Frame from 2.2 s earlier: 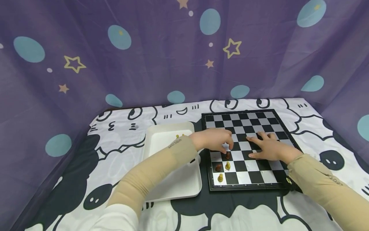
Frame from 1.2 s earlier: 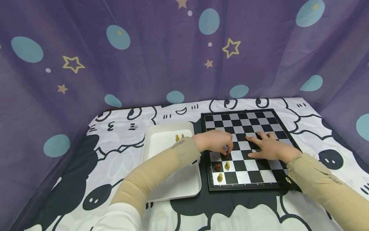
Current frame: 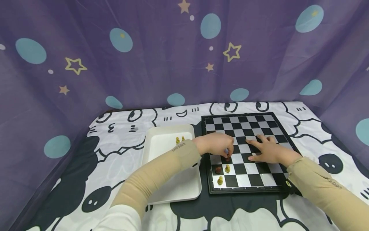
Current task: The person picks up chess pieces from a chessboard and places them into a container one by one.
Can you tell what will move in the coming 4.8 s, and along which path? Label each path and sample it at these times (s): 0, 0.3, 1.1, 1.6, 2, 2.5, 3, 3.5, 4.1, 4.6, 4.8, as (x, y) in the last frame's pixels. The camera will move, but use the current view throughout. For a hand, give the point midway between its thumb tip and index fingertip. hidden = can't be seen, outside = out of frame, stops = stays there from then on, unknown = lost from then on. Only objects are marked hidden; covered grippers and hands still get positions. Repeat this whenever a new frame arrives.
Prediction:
dark brown chess pawn: (228, 158) (228, 157) (221, 156) (217, 153) (211, 149) (196, 144) (180, 141) (173, 141) stops
left hand: (224, 158) (224, 157) (217, 155) (212, 153) (207, 149) (192, 144) (177, 140) (169, 140) stops

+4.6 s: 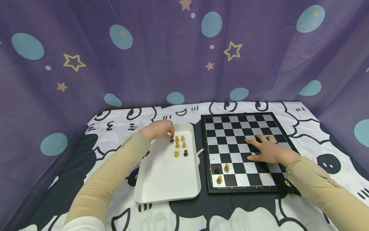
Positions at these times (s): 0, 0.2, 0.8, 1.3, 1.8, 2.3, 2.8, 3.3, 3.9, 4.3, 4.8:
left hand: (167, 140) (167, 140) (166, 140) (168, 135) (177, 134) (190, 141) (203, 151) (209, 159) (213, 166) (213, 169) (215, 170)

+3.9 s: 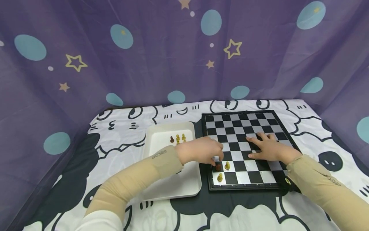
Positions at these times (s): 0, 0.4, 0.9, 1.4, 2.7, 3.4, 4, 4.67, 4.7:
dark brown chess piece: (218, 167) (218, 167) (219, 167) (219, 167) (219, 167) (217, 163) (214, 161) (207, 160) (207, 160)
left hand: (213, 164) (214, 167) (216, 168) (214, 168) (214, 168) (212, 164) (210, 162) (201, 162) (201, 162)

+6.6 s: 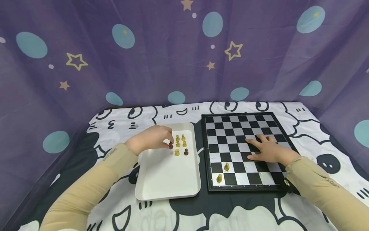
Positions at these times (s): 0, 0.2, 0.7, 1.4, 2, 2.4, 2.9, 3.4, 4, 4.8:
left hand: (166, 148) (167, 147) (166, 147) (166, 148) (168, 144) (170, 141) (179, 140) (197, 148) (211, 159) (216, 173)

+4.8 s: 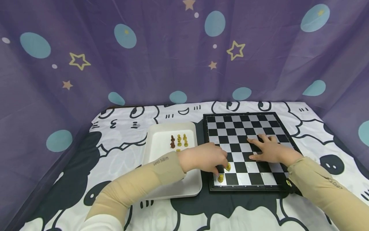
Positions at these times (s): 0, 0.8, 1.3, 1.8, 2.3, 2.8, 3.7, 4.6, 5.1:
yellow chess piece: (221, 178) (221, 178) (221, 178) (220, 177) (219, 174) (215, 170) (201, 160) (179, 153) (173, 153)
left hand: (218, 173) (215, 179) (215, 179) (216, 178) (214, 175) (210, 171) (196, 162) (174, 155) (168, 153)

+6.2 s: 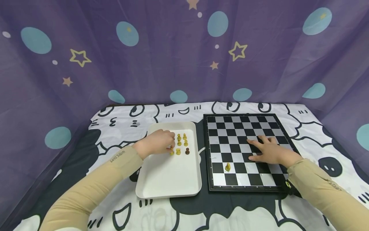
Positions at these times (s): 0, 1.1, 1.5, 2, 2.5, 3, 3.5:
left hand: (167, 152) (176, 149) (187, 151) (205, 155) (219, 161) (227, 168) (230, 172)

